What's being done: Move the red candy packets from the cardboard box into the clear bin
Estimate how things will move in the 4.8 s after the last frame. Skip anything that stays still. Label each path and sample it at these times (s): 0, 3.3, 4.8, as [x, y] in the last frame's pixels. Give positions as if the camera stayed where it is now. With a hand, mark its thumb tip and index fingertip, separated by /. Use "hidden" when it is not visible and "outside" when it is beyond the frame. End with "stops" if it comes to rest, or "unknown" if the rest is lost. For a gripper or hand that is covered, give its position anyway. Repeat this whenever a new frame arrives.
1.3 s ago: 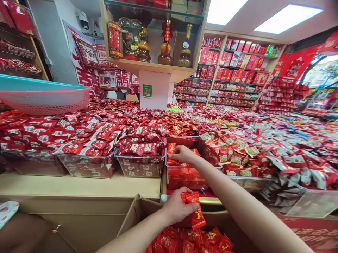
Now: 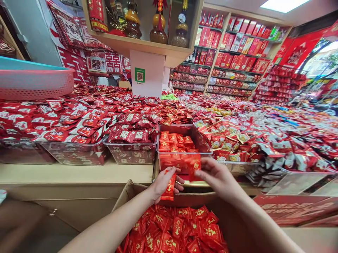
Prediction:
red candy packet: [169, 186] [168, 189] [186, 183]
left hand: [176, 166]/[180, 171] [176, 167]/[181, 178] [184, 176]/[192, 176]
right hand: [195, 170]/[192, 162] [187, 144]/[186, 143] [190, 175]/[191, 177]

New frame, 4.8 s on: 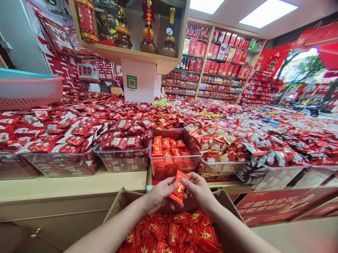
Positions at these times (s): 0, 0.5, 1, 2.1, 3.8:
red candy packet: [179, 188] [179, 185] [174, 135] hidden hidden
left hand: [177, 181]/[185, 180] [182, 194]/[185, 184] [183, 204]/[186, 198] [182, 206]/[186, 201] [184, 214]/[187, 213]
right hand: [183, 179]/[184, 181] [179, 187]/[177, 185] [174, 132]/[177, 128] [185, 155]/[183, 155] unknown

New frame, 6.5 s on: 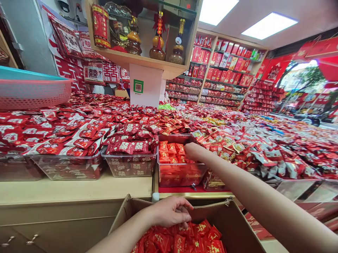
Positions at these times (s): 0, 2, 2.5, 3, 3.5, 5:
left hand: [190, 219]/[195, 213] [192, 220]/[195, 213] [191, 220]/[195, 213] [191, 221]/[195, 214] [190, 221]/[195, 214] [191, 232]/[196, 224]
right hand: [184, 155]/[184, 153] [190, 156]/[188, 154] [192, 165]/[190, 165] unknown

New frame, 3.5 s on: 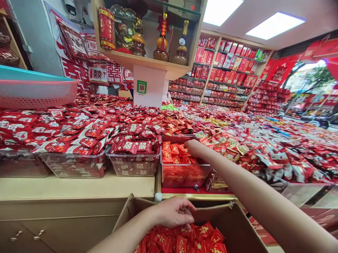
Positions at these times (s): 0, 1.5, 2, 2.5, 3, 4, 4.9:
left hand: [194, 222]/[198, 215] [195, 233]/[200, 225] [169, 250]/[178, 237] unknown
right hand: [190, 150]/[185, 149] [182, 158]/[181, 159] [194, 244]/[186, 234] unknown

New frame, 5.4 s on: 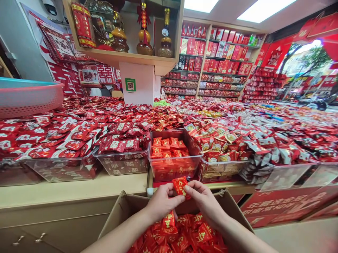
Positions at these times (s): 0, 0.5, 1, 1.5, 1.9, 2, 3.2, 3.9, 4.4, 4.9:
red candy packet: [181, 186] [179, 181] [179, 186] hidden hidden hidden [180, 140] stops
red candy packet: [168, 221] [167, 215] [165, 217] [163, 219] [163, 225] [162, 224] [173, 199] [178, 191] [179, 197] [181, 196]
left hand: [187, 198]/[186, 188] [182, 190]/[183, 186] [178, 182]/[180, 191] [176, 185]/[178, 192] [178, 192]/[177, 196] [178, 193]/[178, 197] [174, 179]/[176, 181] [174, 179]/[175, 177] [181, 191]/[179, 186] [182, 192]/[181, 185]
right hand: [187, 187]/[187, 191] [186, 190]/[189, 186] [185, 199]/[179, 193] [174, 145]/[175, 146] [176, 141]/[178, 144] [177, 141]/[178, 144] [173, 208]/[174, 214] [184, 191]/[181, 197] [186, 189]/[186, 194] [184, 194]/[183, 191]

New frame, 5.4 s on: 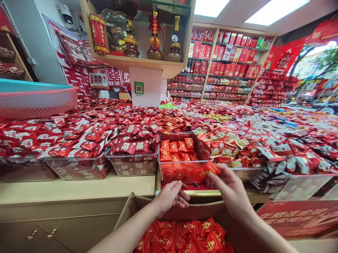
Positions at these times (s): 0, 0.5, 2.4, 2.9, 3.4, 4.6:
red candy packet: hidden hidden hidden [188, 196] [185, 185] [179, 187]
red candy packet: hidden hidden hidden [194, 227] [192, 213] [185, 202]
left hand: [182, 180]/[187, 187] [188, 193]/[187, 193] unknown
right hand: [206, 178]/[206, 173] [177, 153]/[175, 148] [175, 153]/[176, 154] [178, 140]/[178, 142] [193, 178]/[194, 184] [195, 197]/[185, 192]

